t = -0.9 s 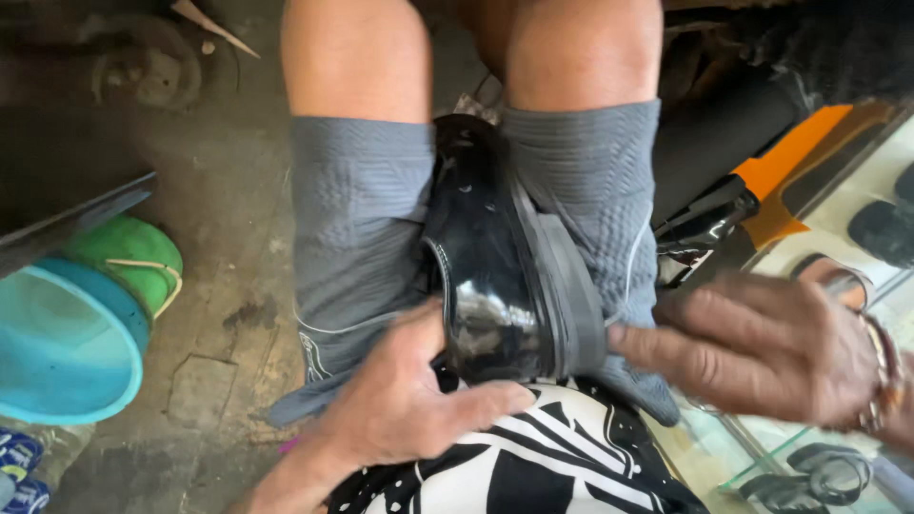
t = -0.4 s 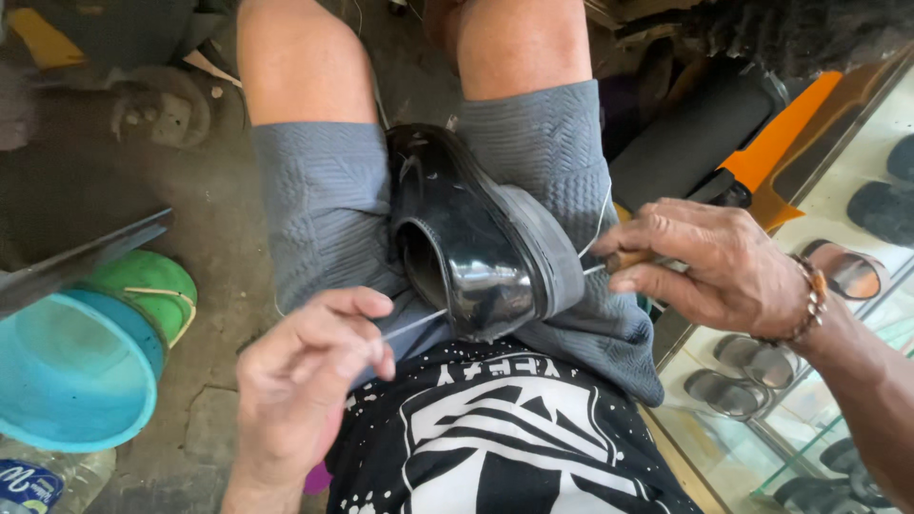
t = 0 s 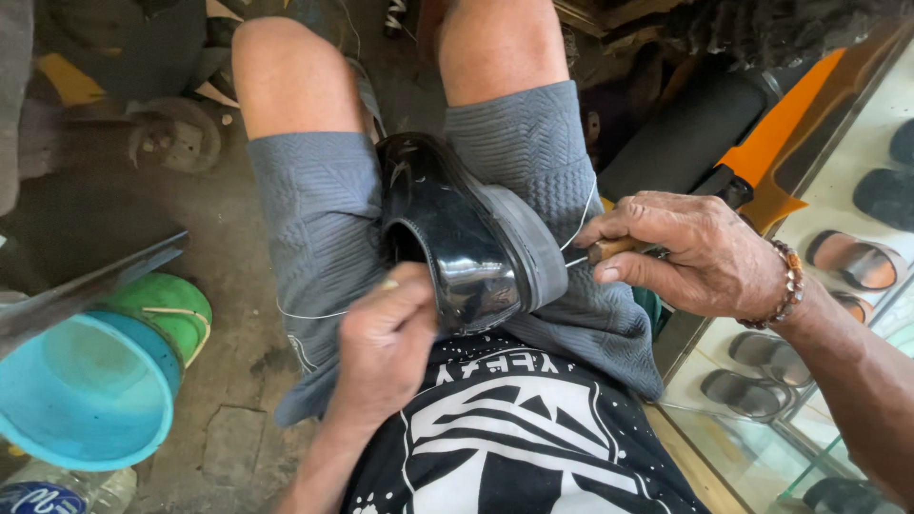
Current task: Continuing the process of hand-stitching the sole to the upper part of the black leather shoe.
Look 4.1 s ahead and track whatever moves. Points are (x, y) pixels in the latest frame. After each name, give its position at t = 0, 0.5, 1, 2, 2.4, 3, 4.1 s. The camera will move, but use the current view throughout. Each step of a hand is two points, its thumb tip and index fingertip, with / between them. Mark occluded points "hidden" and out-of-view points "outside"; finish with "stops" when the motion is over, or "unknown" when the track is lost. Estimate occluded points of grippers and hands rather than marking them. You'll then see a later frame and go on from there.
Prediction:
black leather shoe: (468, 240) (470, 241) (466, 243) (474, 263) (486, 250) (477, 247) (496, 223)
wooden-handled stitching awl: (608, 251) (613, 256) (608, 255) (609, 268) (609, 273) (605, 265) hidden
white stitching thread: (586, 214) (589, 219) (585, 220) (569, 229) (582, 224) (574, 216) (592, 197)
left hand: (440, 303)/(467, 301) (467, 311)/(494, 303) (456, 318)/(491, 304) (460, 334)/(505, 331) (484, 322)/(524, 313) (464, 308)/(505, 289) (492, 282)/(508, 268)
right hand: (604, 281)/(583, 247) (611, 289)/(581, 251) (607, 289)/(579, 252) (572, 337)/(608, 304) (584, 321)/(637, 280) (583, 323)/(617, 281) (584, 304)/(608, 260)

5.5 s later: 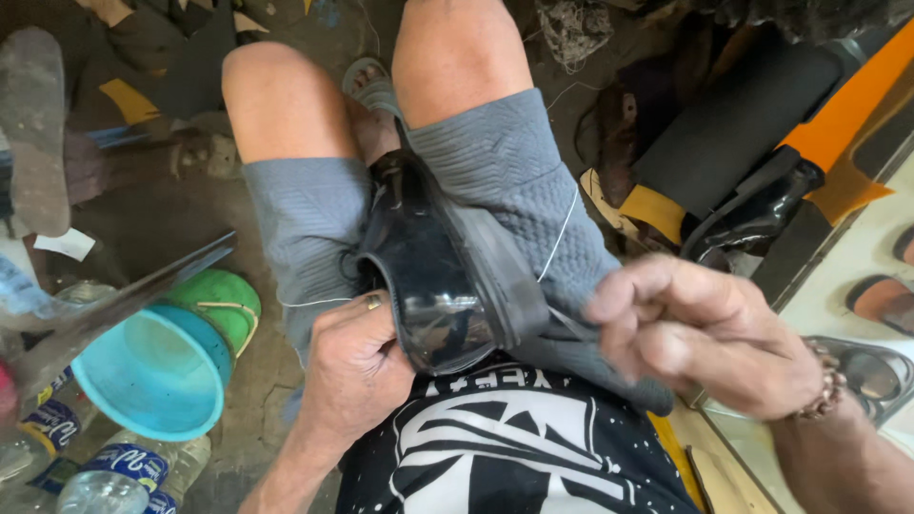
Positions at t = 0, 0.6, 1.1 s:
black leather shoe: (443, 271) (426, 274) (420, 277)
white stitching thread: (557, 246) (557, 269) (552, 290)
left hand: (406, 329)/(394, 361) (392, 336)/(382, 363) (226, 320)/(258, 345)
right hand: (660, 352)/(598, 319) (654, 219)/(648, 213) (738, 305)/(754, 290)

